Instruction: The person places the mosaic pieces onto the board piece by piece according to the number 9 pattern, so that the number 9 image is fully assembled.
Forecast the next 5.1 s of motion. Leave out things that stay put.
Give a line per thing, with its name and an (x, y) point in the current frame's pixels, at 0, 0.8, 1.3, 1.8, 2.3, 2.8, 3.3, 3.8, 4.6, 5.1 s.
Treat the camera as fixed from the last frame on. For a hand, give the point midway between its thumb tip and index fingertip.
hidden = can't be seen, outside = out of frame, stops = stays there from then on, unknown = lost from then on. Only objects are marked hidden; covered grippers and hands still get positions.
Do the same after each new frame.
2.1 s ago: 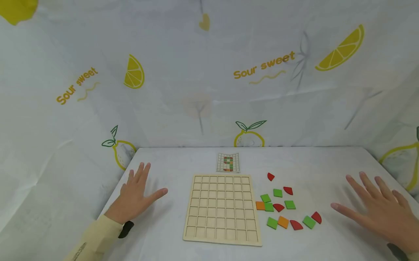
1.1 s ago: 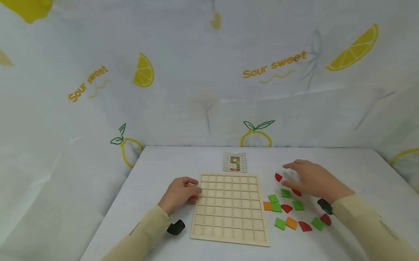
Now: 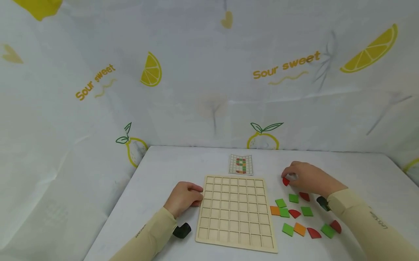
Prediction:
red quarter-circle tile: (285, 181) (284, 181) (262, 179) (232, 181) (226, 185) stops
right hand: (292, 183) (291, 184) (270, 183) (241, 185) (234, 188) stops

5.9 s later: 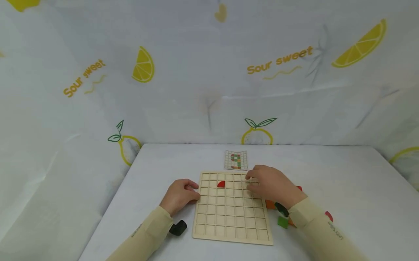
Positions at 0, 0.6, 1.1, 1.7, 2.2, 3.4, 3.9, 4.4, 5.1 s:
green square tile: (287, 192) (287, 192) (287, 191) (266, 184) (239, 181) (229, 184) stops
right hand: (253, 187) (297, 197) (295, 196) (274, 188) (246, 184) (237, 186) stops

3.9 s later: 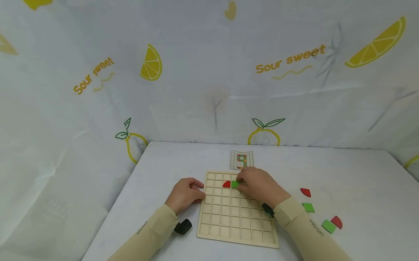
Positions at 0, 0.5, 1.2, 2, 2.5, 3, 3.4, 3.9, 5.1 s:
red quarter-circle tile: (337, 222) (337, 222) (337, 222) (337, 221) (337, 221) (334, 218) (332, 215) (326, 210) (246, 183)
right hand: (243, 186) (244, 187) (244, 187) (323, 213) (348, 231) (342, 228) (340, 225) (332, 218) (251, 189)

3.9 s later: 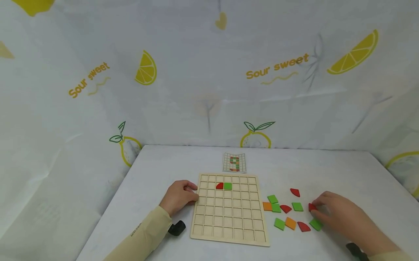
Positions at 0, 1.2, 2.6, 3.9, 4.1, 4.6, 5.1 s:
red quarter-circle tile: (312, 207) (237, 183) stops
green square tile: (298, 207) (298, 207) (298, 207) (298, 207) (298, 207) (297, 206) (290, 201)
right hand: (318, 215) (243, 189) (240, 189) (295, 202) (304, 209) (306, 209) (300, 206)

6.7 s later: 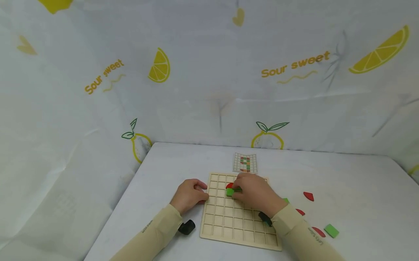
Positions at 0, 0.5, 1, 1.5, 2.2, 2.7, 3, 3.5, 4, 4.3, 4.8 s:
green square tile: (331, 231) (331, 231) (331, 231) (331, 231) (331, 231) (331, 231) (331, 231) (331, 230) (325, 222) (306, 209) (270, 194)
right hand: (238, 195) (238, 196) (238, 195) (238, 196) (239, 197) (277, 202) (317, 220) (341, 241) (333, 231) (314, 216) (276, 200)

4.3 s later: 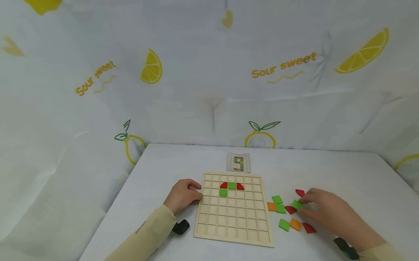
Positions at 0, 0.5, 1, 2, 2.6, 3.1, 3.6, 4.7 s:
green square tile: (297, 205) (262, 191) (243, 191) (240, 193) stops
right hand: (305, 212) (268, 197) (249, 197) (248, 197) (248, 197) (250, 194) (288, 192) (309, 196)

